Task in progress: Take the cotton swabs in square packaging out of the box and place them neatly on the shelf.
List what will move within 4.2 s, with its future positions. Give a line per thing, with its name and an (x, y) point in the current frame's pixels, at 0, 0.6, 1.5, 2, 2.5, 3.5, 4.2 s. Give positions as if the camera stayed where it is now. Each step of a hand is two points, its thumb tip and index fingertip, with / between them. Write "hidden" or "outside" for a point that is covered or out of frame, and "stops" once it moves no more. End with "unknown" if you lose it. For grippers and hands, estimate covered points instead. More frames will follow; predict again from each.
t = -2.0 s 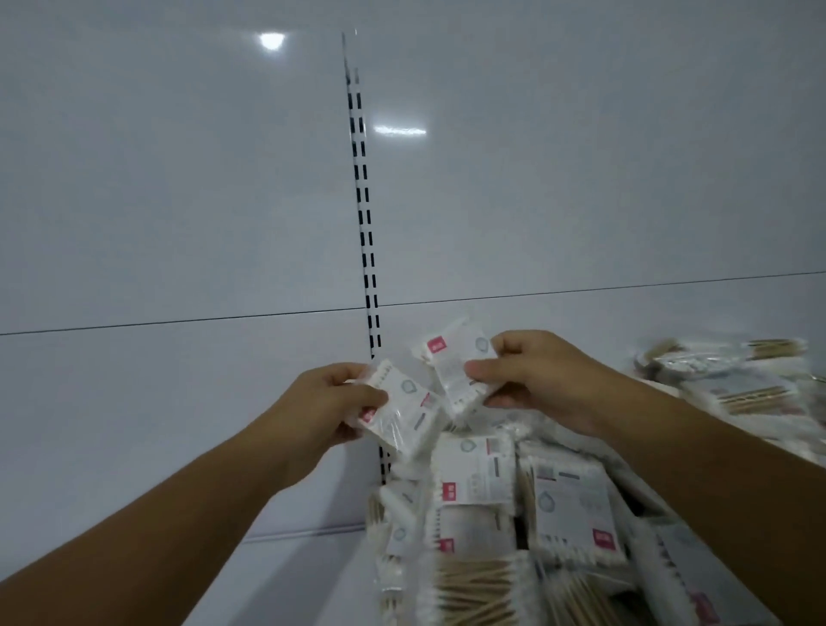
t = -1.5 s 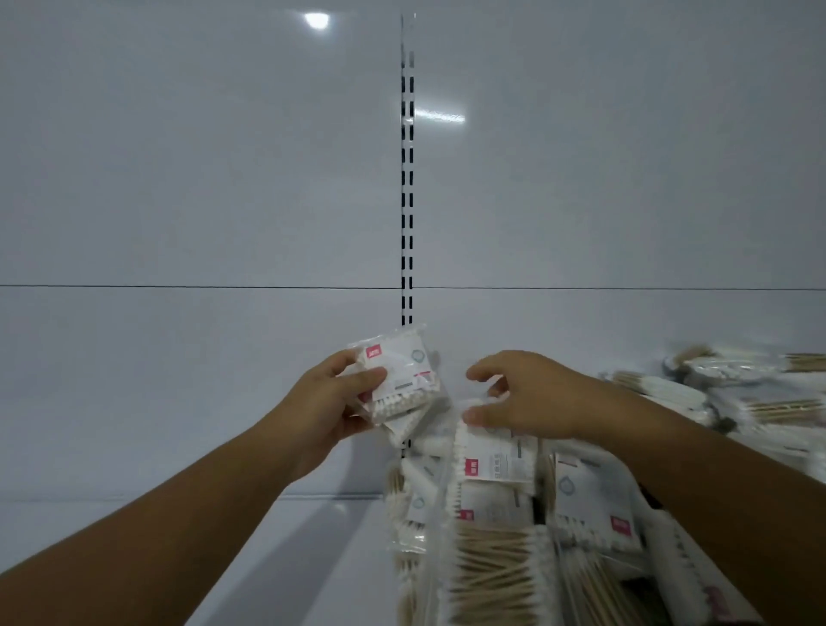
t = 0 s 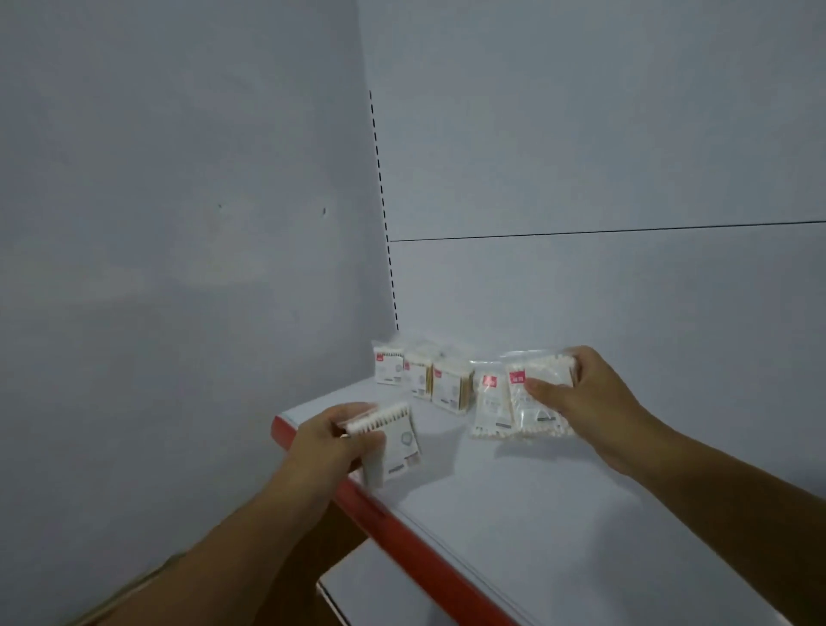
square cotton swab pack: (386, 443) (387, 377) hidden hidden hidden hidden hidden
square cotton swab pack: (492, 400) (386, 365) hidden hidden hidden hidden hidden
square cotton swab pack: (541, 394) (389, 376) hidden hidden hidden hidden hidden
left hand: (379, 441)/(377, 415) (372, 363)/(372, 350) (638, 419)/(673, 379) unknown
right hand: (522, 380)/(542, 360) (389, 378)/(402, 363) (711, 545)/(782, 474) unknown

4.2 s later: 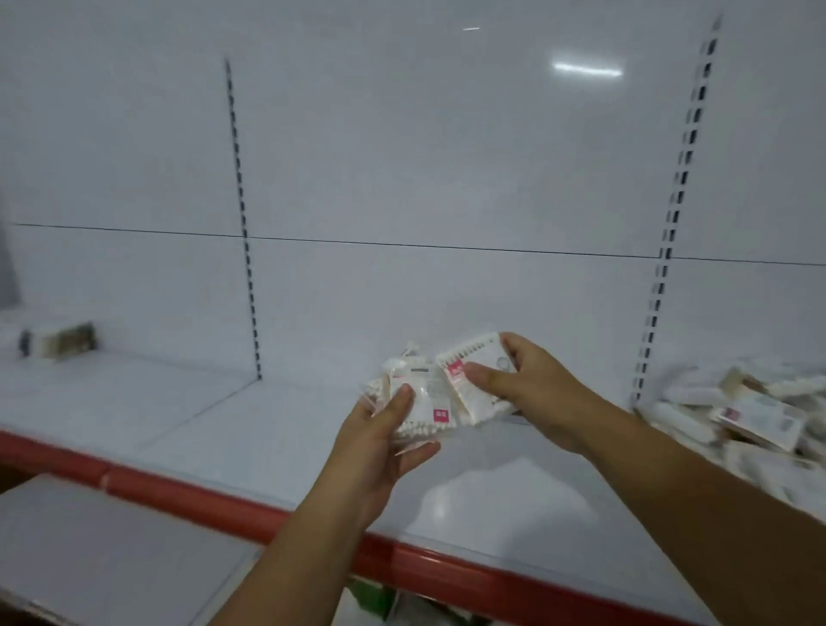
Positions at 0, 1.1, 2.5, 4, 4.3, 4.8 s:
square cotton swab pack: (383, 391) outside outside outside hidden hidden
square cotton swab pack: (421, 401) outside outside outside hidden hidden
square cotton swab pack: (480, 379) outside (5, 343) (3, 341) hidden hidden
left hand: (414, 390)/(416, 376) outside outside outside (76, 312)/(115, 291) (289, 409)/(344, 372)
right hand: (463, 369)/(466, 350) outside (8, 345)/(14, 343) (3, 337)/(35, 312) (87, 353)/(112, 315) (206, 526)/(273, 442)

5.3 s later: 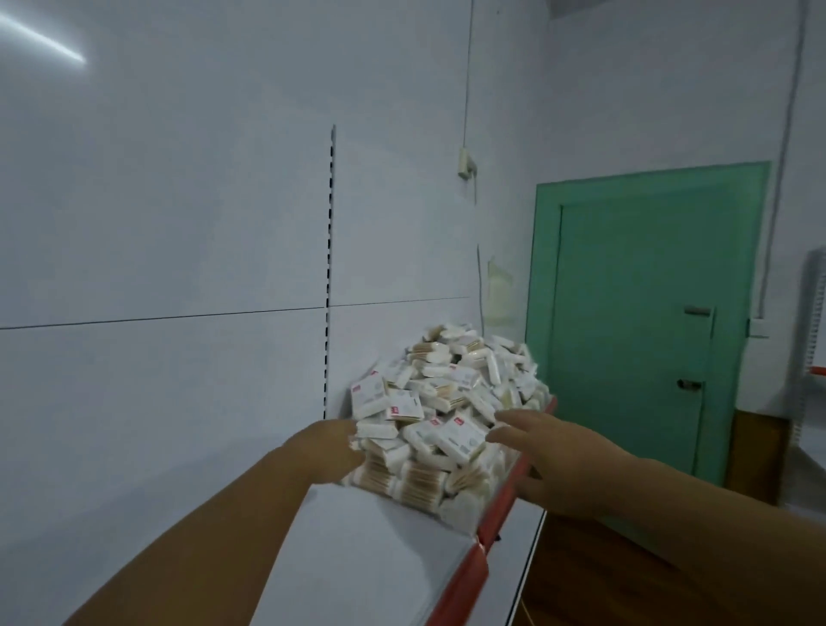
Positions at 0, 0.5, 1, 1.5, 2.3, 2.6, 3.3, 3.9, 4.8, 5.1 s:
square cotton swab pack: (369, 395) (376, 393) (349, 373) (353, 374) hidden hidden hidden hidden hidden hidden
square cotton swab pack: hidden (399, 372) (399, 348) (357, 385) outside hidden hidden hidden hidden hidden
square cotton swab pack: (404, 405) (404, 405) (404, 405) (397, 407) outside hidden hidden hidden hidden hidden
left hand: (361, 450)/(361, 439) (375, 392)/(359, 407) (341, 379)/(338, 377) (357, 377)/(337, 370) outside unknown
right hand: (501, 474)/(475, 426) (404, 373)/(401, 365) (394, 352)/(393, 341) (399, 424)/(367, 393) outside unknown

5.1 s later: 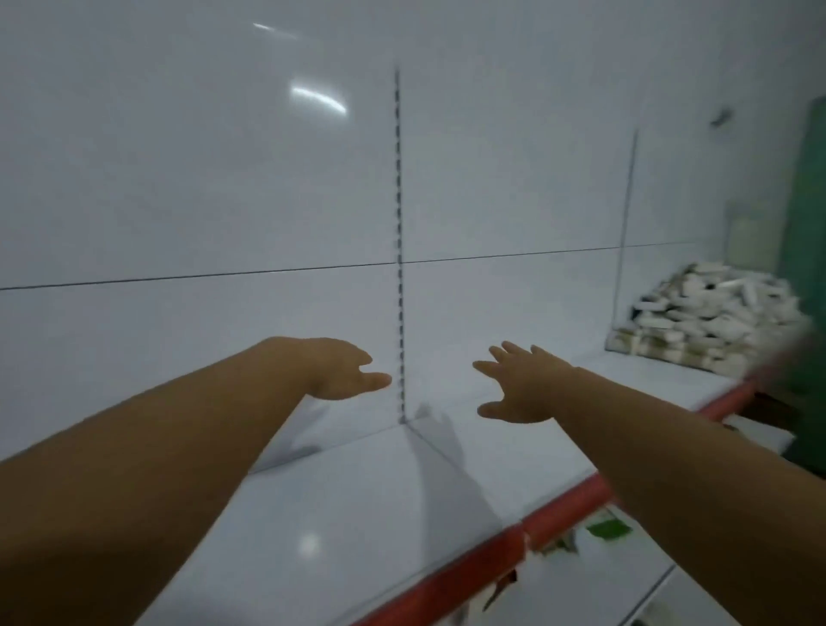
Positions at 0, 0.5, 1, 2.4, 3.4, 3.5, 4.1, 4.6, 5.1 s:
square cotton swab pack: hidden hidden hidden (716, 263) (705, 248) (721, 236) (709, 254) (817, 280) (825, 405)
square cotton swab pack: hidden hidden hidden (720, 270) (734, 246) (732, 246) (713, 262) (814, 288) (793, 399)
square cotton swab pack: hidden hidden hidden (743, 272) (743, 272) (743, 272) (766, 249) (817, 271) (787, 355)
left hand: (390, 372)/(370, 350) (687, 363)/(666, 341) (755, 315)/(741, 304) (724, 264)/(729, 266) (713, 252)/(701, 255) (727, 242)/(721, 247) (714, 261)/(705, 262) (815, 292)/(783, 289) (805, 395)/(754, 405)
right hand: (475, 405)/(473, 355) outside outside (718, 262)/(716, 262) (737, 246)/(730, 244) (742, 251)/(735, 247) (772, 261)/(755, 249) (798, 275)/(821, 262) (780, 372)/(783, 325)

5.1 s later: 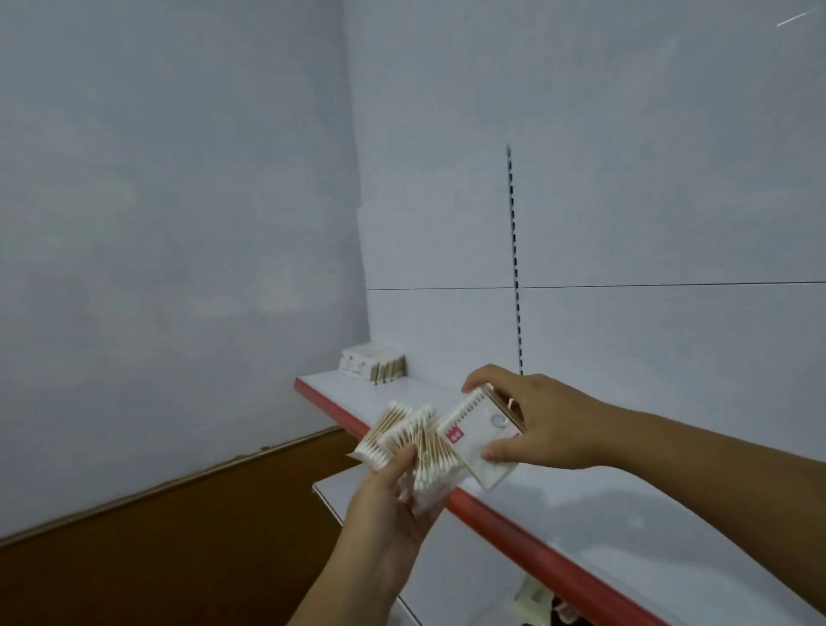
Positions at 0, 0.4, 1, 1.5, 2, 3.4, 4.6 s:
square cotton swab pack: (382, 434) (293, 380) (259, 335) (286, 344) (311, 355) (331, 371) (345, 363)
square cotton swab pack: (423, 452) (320, 391) (269, 343) (291, 353) (331, 353) (334, 358) (336, 361)
square cotton swab pack: (480, 436) (367, 385) (322, 364) (335, 360) (329, 352) (335, 360) hidden
left hand: (428, 456)/(430, 447) (314, 390)/(326, 392) (265, 343)/(277, 344) (288, 354)/(299, 352) (329, 360)/(330, 348) (338, 350)/(344, 352) (343, 362)/(345, 358)
right hand: (478, 454)/(459, 389) (376, 380)/(367, 366) (325, 365)/(328, 354) (333, 360)/(341, 352) (344, 352)/(334, 369) (327, 357)/(341, 371) (348, 361)/(351, 357)

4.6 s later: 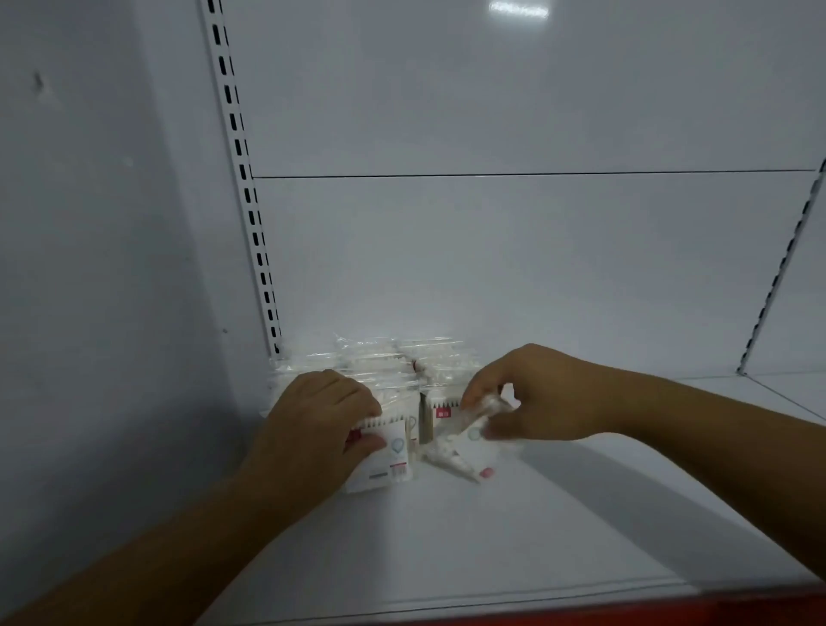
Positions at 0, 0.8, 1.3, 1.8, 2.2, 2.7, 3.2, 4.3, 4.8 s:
square cotton swab pack: (467, 443) (464, 439) (454, 437) (443, 441) hidden hidden hidden hidden hidden
square cotton swab pack: hidden (306, 444) (317, 439) (317, 463) hidden hidden hidden hidden hidden
left hand: (382, 441)/(367, 423) (319, 436)/(265, 321) (323, 473)/(295, 358) (547, 309)/(529, 288) outside outside outside outside outside
right hand: (473, 431)/(455, 413) (462, 461)/(480, 334) (436, 466)/(446, 359) (649, 351)/(650, 304) outside outside outside outside outside

